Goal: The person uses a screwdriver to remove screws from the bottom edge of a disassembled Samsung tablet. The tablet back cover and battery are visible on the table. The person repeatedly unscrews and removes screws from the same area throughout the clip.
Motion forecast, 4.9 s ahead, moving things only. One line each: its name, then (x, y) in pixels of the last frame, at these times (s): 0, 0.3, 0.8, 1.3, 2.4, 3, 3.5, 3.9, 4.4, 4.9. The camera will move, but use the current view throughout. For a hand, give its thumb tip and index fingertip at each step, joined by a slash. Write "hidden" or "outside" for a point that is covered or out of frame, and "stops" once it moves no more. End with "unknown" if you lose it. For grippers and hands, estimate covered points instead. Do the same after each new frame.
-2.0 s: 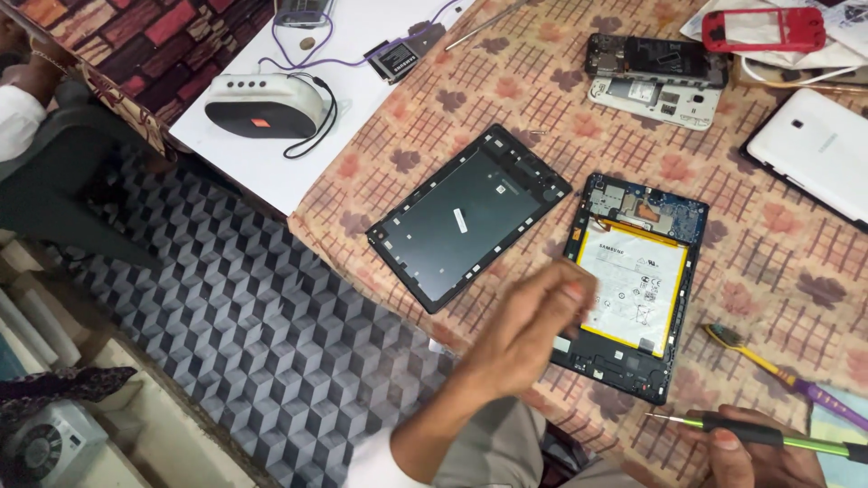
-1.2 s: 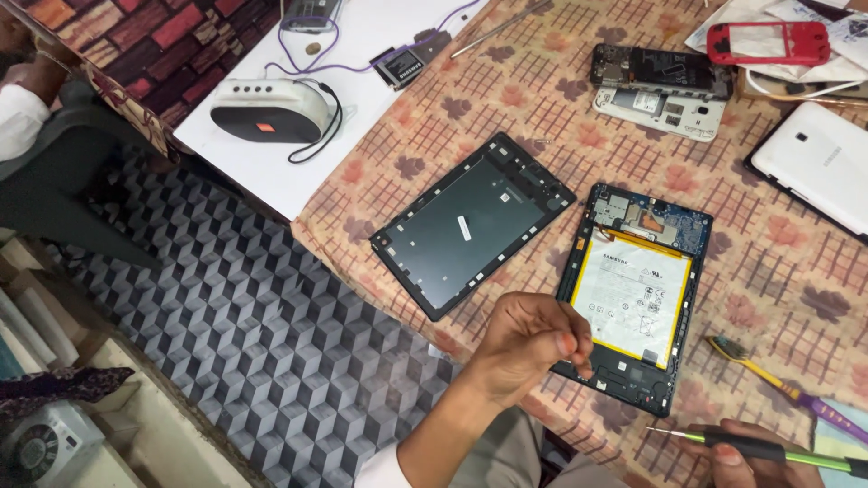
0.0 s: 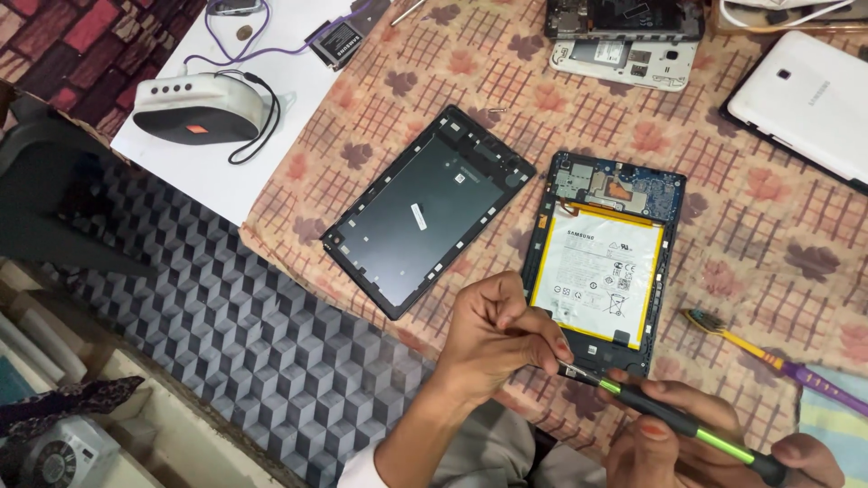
green and black screwdriver: (678, 422) (668, 420) (668, 412) (672, 417) (632, 396) (620, 395) (602, 391) (611, 389) (640, 402) (640, 406)
left hand: (550, 336)/(505, 318) (555, 337)/(502, 316) (558, 340)/(503, 319) (560, 331)/(506, 322) (533, 316)/(489, 318) (527, 324)/(487, 321) (533, 322)/(486, 325) (540, 323)/(492, 328) (559, 332)/(515, 333) (554, 327)/(530, 322)
right hand: (663, 417)/(655, 411) (644, 410)/(647, 390) (654, 405)/(652, 392) (653, 405)/(656, 399) (655, 390)/(653, 374) (671, 431)/(618, 388) (651, 416)/(625, 376) (626, 400)/(609, 366) (644, 406)/(664, 416) (626, 401)/(659, 412)

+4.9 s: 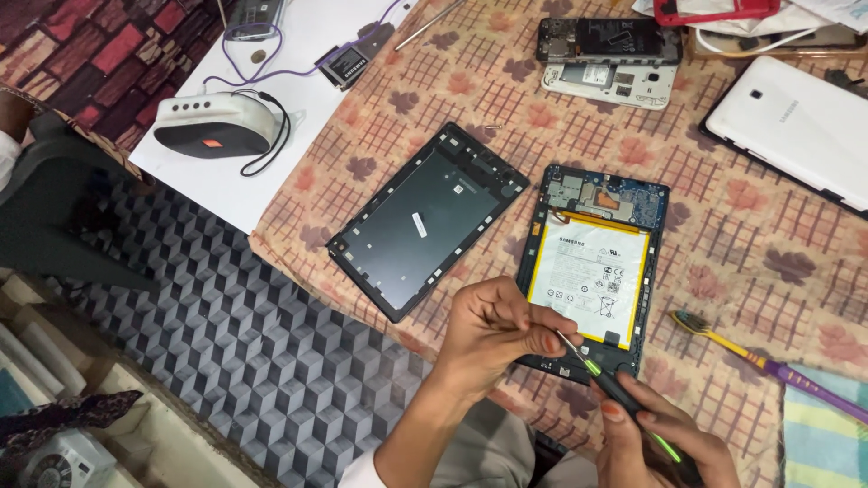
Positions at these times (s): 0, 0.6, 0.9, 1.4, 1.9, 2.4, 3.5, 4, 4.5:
green and black screwdriver: (632, 407) (668, 423) (688, 432) (716, 474) (723, 455) (698, 453) (692, 446) (683, 430) (658, 411)
left hand: (548, 327)/(526, 323) (500, 277)/(494, 275) (502, 280)/(500, 281) (529, 294)/(518, 294) (533, 298)/(521, 301) (532, 298)/(521, 305) (537, 302)/(521, 299) (578, 359)/(602, 290) (568, 376)/(622, 296)
right hand: (618, 402)/(651, 413) (654, 412)/(707, 435) (665, 425)/(782, 442) (687, 460)/(733, 449) (705, 457)/(801, 481) (689, 462)/(750, 462) (734, 445)/(658, 413) (709, 453)/(663, 421) (658, 428)/(636, 391)

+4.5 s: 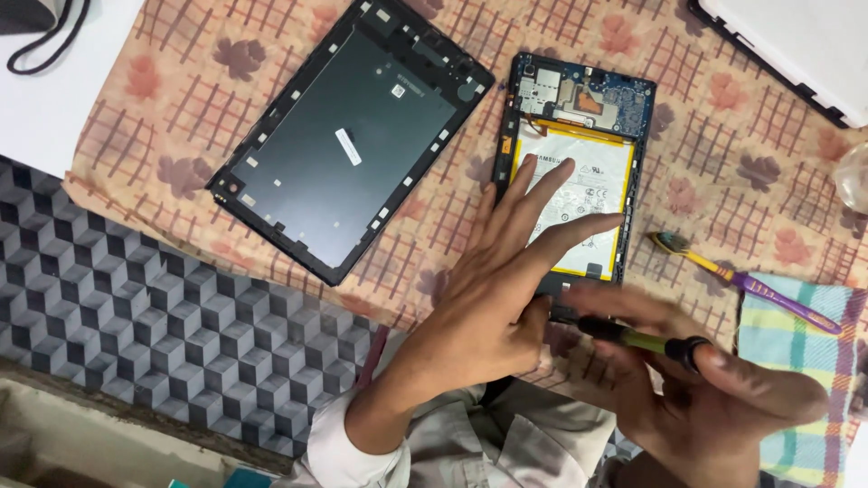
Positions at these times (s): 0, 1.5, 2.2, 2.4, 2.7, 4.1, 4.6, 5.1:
green and black screwdriver: (629, 336) (658, 320) (630, 330) (625, 341) (637, 325) (651, 325) (646, 326) (654, 338)
left hand: (522, 307)/(611, 216) (506, 255)/(514, 179) (510, 260)/(517, 196) (546, 275)/(535, 206) (541, 279)/(538, 210) (530, 297)/(543, 225) (538, 297)/(554, 229) (532, 292)/(551, 217)
right hand: (637, 360)/(598, 312) (624, 343)/(741, 325) (601, 344)/(723, 341) (596, 355)/(686, 344) (651, 334)/(628, 318) (637, 342)/(683, 300) (618, 325)/(712, 302) (609, 340)/(732, 357)

